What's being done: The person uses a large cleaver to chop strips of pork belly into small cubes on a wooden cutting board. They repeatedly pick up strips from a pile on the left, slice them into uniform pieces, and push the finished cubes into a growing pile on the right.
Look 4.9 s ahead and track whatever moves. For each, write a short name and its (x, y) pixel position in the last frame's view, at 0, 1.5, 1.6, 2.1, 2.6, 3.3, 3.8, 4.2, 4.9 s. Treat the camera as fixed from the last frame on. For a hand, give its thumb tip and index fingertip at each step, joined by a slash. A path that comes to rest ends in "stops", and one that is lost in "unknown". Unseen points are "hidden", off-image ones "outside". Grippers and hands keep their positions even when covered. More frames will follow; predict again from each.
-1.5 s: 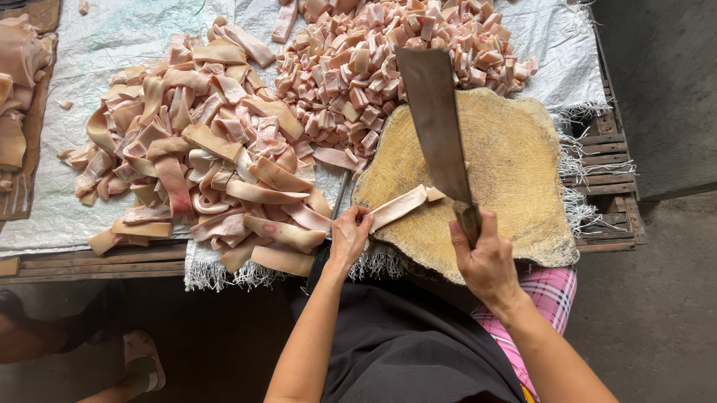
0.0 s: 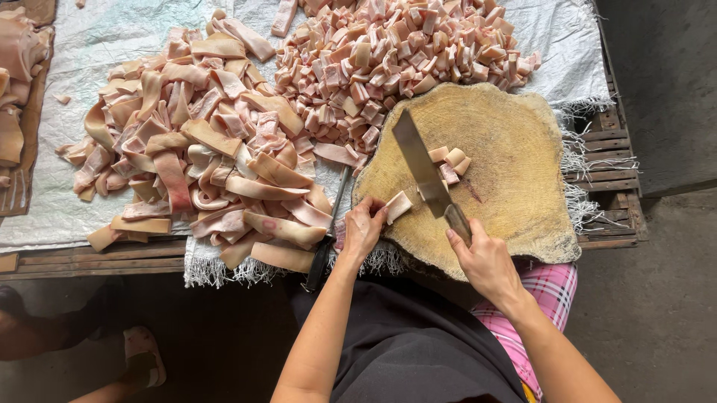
large cleaver: (428, 179) (398, 209) (398, 214) (459, 184) (460, 186) (453, 182) (407, 171) (431, 148) (422, 141)
pink pork belly strip: (334, 153) (334, 153) (334, 153) (322, 141) (335, 116) (402, 203) (390, 205) stops
small heap of pork cubes: (450, 165) (450, 165) (450, 165) (463, 151) (463, 166) stops
left hand: (384, 208)/(381, 206) (325, 172)/(319, 168) (343, 162)/(325, 163) (332, 149)/(326, 137) (339, 130)/(317, 96) (390, 220)/(375, 199) (367, 212)/(361, 211) (372, 210)/(367, 208) (382, 205)/(378, 205)
right hand: (450, 233)/(462, 233) (429, 260)/(438, 261) (433, 261)/(441, 259) (475, 235)/(492, 237) (472, 236)/(491, 237) (468, 233)/(484, 234) (428, 227)/(445, 222) (448, 221)/(460, 214) (434, 226)/(446, 219)

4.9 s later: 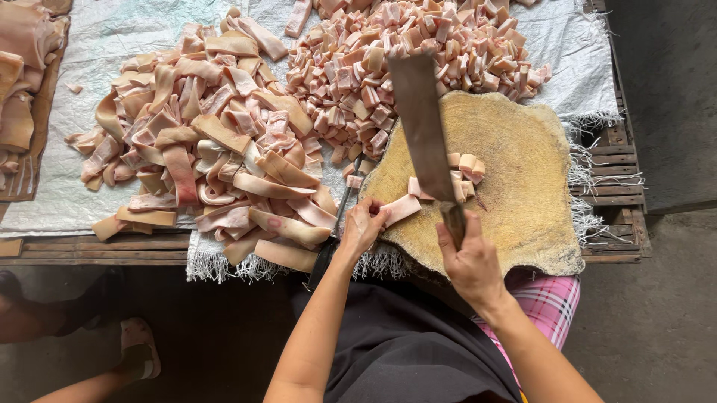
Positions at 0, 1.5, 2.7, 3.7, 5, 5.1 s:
large cleaver: (429, 146) (389, 214) (455, 192) (435, 122) (406, 180) (415, 171)
long pork belly strip: (271, 188) (271, 188) (390, 197) (389, 192) (373, 202) (371, 197)
left hand: (386, 208)/(382, 208) (270, 204)/(258, 201) (366, 201)/(355, 209) (353, 204)/(353, 200) (348, 207)/(344, 206) (348, 208)/(344, 205)
right hand: (438, 230)/(450, 224) (421, 261)/(431, 251) (466, 242)/(483, 236) (456, 205)/(470, 192) (428, 224)/(440, 217) (439, 225)/(450, 223)

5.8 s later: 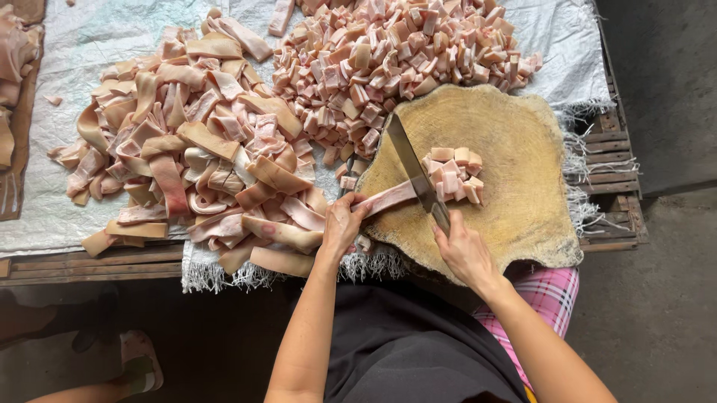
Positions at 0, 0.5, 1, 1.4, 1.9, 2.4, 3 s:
large cleaver: (417, 171) (420, 148) (447, 118) (426, 168) (410, 185) (403, 193) (394, 198)
long pork belly strip: (388, 198) (397, 197) (402, 203) (399, 205) (397, 210) (406, 212) hidden
left hand: (368, 203)/(364, 199) (378, 203)/(374, 200) (385, 207)/(381, 203) (387, 206)/(384, 204) (390, 208)/(388, 205) (394, 206)/(391, 200) (289, 213)/(273, 207)
right hand: (436, 222)/(450, 212) (436, 219)/(448, 211) (454, 218)/(462, 212) (447, 228)/(456, 226) (433, 237)/(446, 231) (429, 242)/(445, 234) (423, 255)/(434, 246)

